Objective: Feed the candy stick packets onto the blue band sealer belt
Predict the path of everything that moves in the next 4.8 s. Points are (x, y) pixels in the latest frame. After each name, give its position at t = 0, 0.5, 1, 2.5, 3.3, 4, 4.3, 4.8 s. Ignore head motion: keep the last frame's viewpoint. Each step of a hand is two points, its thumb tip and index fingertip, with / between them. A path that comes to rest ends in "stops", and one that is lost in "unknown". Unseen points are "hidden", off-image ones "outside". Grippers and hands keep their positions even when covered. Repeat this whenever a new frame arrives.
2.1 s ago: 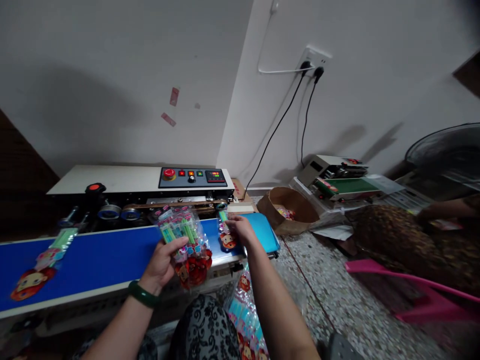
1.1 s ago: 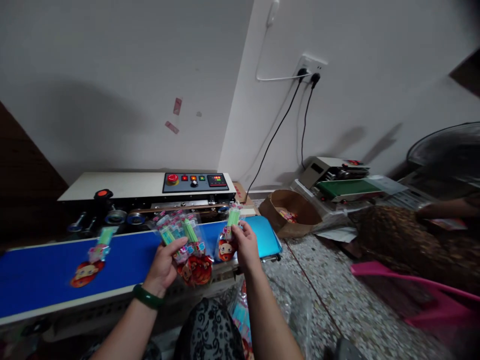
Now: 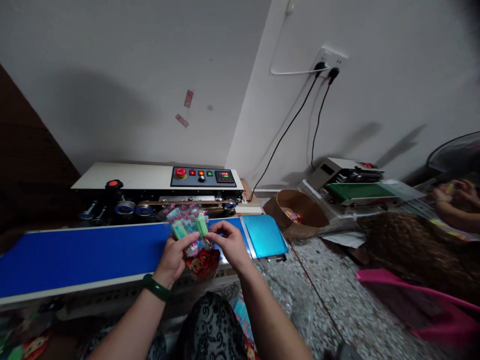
bunch of candy stick packets: (192, 243) (195, 243) (197, 242) (212, 255) (198, 244) stops
green candy stick packet: (203, 238) (215, 240) (229, 234) hidden hidden hidden hidden hidden
green candy stick packet: hidden hidden hidden (234, 241) (244, 232) (179, 235) (137, 237) (137, 237)
blue candy stick packet: hidden hidden hidden hidden hidden (214, 240) (225, 239) (232, 229)
left hand: (200, 232)/(198, 224) (205, 234)/(202, 227) (203, 232)/(199, 225) (221, 257)/(220, 250) (206, 240)/(203, 229) (204, 234)/(202, 224) (206, 235)/(204, 226) (201, 235)/(199, 228)
right hand: (208, 235)/(212, 234) (213, 237)/(217, 234) (239, 227)/(235, 223) (241, 221)/(237, 224) (241, 225)/(245, 225) (219, 230)/(223, 233) (227, 231)/(228, 229) (233, 217)/(237, 218)

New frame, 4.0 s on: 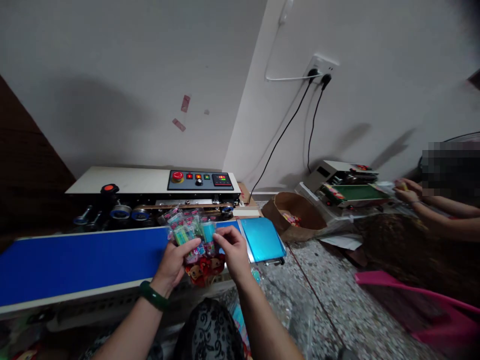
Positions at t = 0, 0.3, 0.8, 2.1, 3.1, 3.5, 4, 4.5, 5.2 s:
bunch of candy stick packets: (189, 246) (191, 246) (191, 247) (192, 249) (191, 254) (197, 257) (196, 251) (195, 249) (193, 245)
green candy stick packet: (174, 240) (131, 242) (131, 242) hidden hidden hidden hidden hidden hidden
blue candy stick packet: (210, 244) (221, 243) (229, 232) (42, 253) hidden hidden hidden hidden hidden
green candy stick packet: hidden hidden hidden (228, 237) (212, 239) hidden hidden hidden hidden
blue candy stick packet: hidden hidden hidden hidden (235, 234) (197, 239) (128, 247) (128, 247) hidden
green candy stick packet: hidden hidden hidden hidden hidden (219, 241) (228, 231) (169, 238) (169, 238)
green candy stick packet: hidden hidden hidden hidden hidden hidden hidden (210, 245) (229, 237)
left hand: (200, 238)/(198, 228) (202, 239)/(200, 230) (197, 239)/(195, 232) (202, 238)/(203, 225) (202, 250)/(204, 241) (208, 256)/(211, 236) (203, 242)/(202, 233) (205, 239)/(203, 230) (201, 236)/(197, 229)
right hand: (215, 234)/(219, 237) (224, 234)/(225, 232) (229, 220)/(233, 222) (226, 233)/(232, 222) (235, 222)/(237, 221) (216, 243)/(217, 237) (230, 220)/(234, 221) (218, 232)/(214, 232) (228, 236)/(230, 230)

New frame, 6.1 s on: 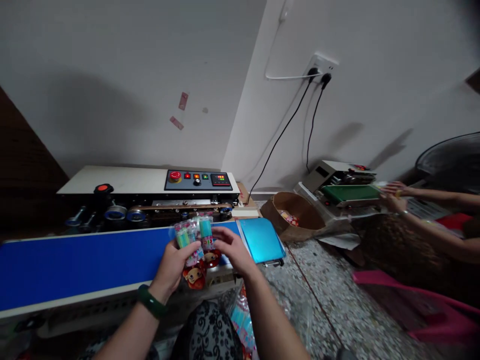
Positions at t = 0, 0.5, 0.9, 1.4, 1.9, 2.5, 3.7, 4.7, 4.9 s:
green candy stick packet: (192, 240) (127, 244) (127, 244) hidden hidden hidden hidden hidden hidden
blue candy stick packet: (208, 241) (238, 235) (199, 240) (134, 247) (134, 247) hidden hidden hidden hidden
green candy stick packet: hidden hidden (205, 245) (235, 236) (182, 243) (83, 256) hidden hidden hidden
blue candy stick packet: hidden hidden hidden hidden (208, 249) (213, 257) (157, 246) hidden hidden
green candy stick packet: hidden hidden hidden hidden hidden hidden (206, 250) (172, 243) (164, 241)
green candy stick packet: hidden hidden hidden hidden hidden hidden hidden (195, 258) (200, 266)
left hand: (200, 240)/(198, 232) (199, 241)/(193, 231) (201, 241)/(199, 233) (198, 239)/(194, 233) (200, 240)/(197, 234) (206, 244)/(205, 241) (201, 238)/(203, 231) (198, 238)/(201, 236) (199, 240)/(201, 241)
right hand: (215, 237)/(213, 229) (236, 227)/(240, 228) (212, 239)/(210, 233) (234, 223)/(238, 223) (205, 251)/(207, 245) (209, 253)/(210, 244) (209, 246)/(207, 242) (203, 252)/(203, 245) (198, 264)/(200, 254)

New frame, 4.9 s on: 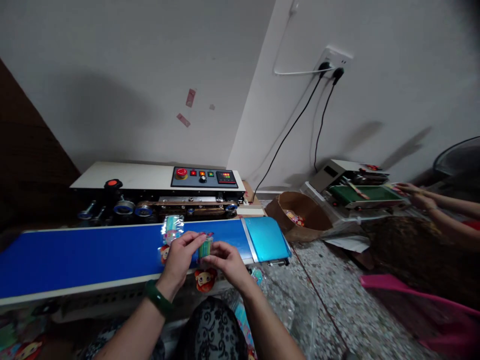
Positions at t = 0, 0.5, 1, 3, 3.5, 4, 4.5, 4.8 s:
green candy stick packet: (205, 262) (246, 233) (217, 234) hidden hidden hidden hidden hidden
bunch of candy stick packets: hidden hidden (264, 274) (269, 288) (266, 268) (220, 246) (198, 237) (196, 236)
left hand: (205, 236)/(206, 237) (204, 235)/(209, 234) (215, 266)/(215, 260) unknown
right hand: (203, 259)/(205, 250) (242, 226)/(247, 229) (290, 236)/(290, 239) (272, 278)/(272, 280) (275, 271)/(277, 256) (237, 239)/(241, 230) (246, 226)/(248, 226) (238, 223)/(241, 224)

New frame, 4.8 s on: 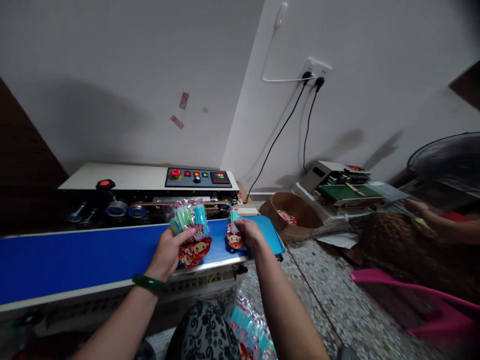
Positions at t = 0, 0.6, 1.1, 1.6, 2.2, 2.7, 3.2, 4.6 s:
bunch of candy stick packets: (191, 234) (192, 237) (192, 237) (194, 245) (198, 240) (194, 244) hidden hidden
blue candy stick packet: (234, 232) (169, 230) (169, 230) (169, 230) hidden hidden hidden hidden
blue candy stick packet: hidden (233, 227) (222, 231) (163, 238) (163, 238) hidden hidden hidden
green candy stick packet: hidden hidden hidden (228, 228) (182, 235) (135, 242) (135, 242) hidden
green candy stick packet: hidden hidden hidden hidden hidden (217, 244) (215, 257) (120, 244)
green candy stick packet: hidden hidden hidden hidden hidden hidden (194, 252) (229, 245)
left hand: (196, 228)/(195, 222) (201, 228)/(200, 224) (201, 227)/(199, 222) (202, 228)/(200, 225) (204, 228)/(203, 224) (204, 226)/(205, 222) (207, 231)/(205, 227) (204, 229)/(205, 223)
right hand: (233, 221)/(235, 222) (232, 222)/(234, 217) (230, 218)/(232, 217) (230, 223)/(232, 219) (216, 228)/(214, 222) (215, 245)/(215, 239) (211, 256)/(212, 251) (227, 236)/(228, 234)

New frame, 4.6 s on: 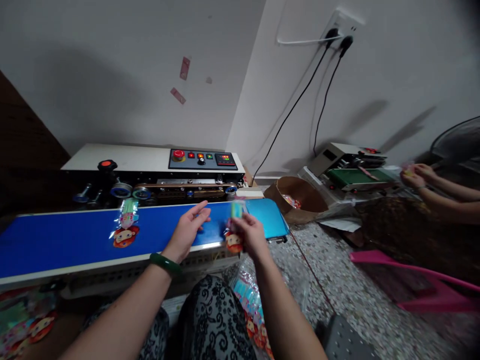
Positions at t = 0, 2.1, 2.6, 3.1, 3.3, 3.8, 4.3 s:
bunch of candy stick packets: hidden (242, 300) (244, 303) (250, 302) (255, 297) (287, 285) (240, 229)
right hand: (233, 218)/(233, 216) (239, 301)/(240, 277) (242, 296)/(241, 276) (250, 294)/(249, 276) (258, 290)/(257, 275) (294, 273)/(286, 250) (266, 185)/(251, 196)

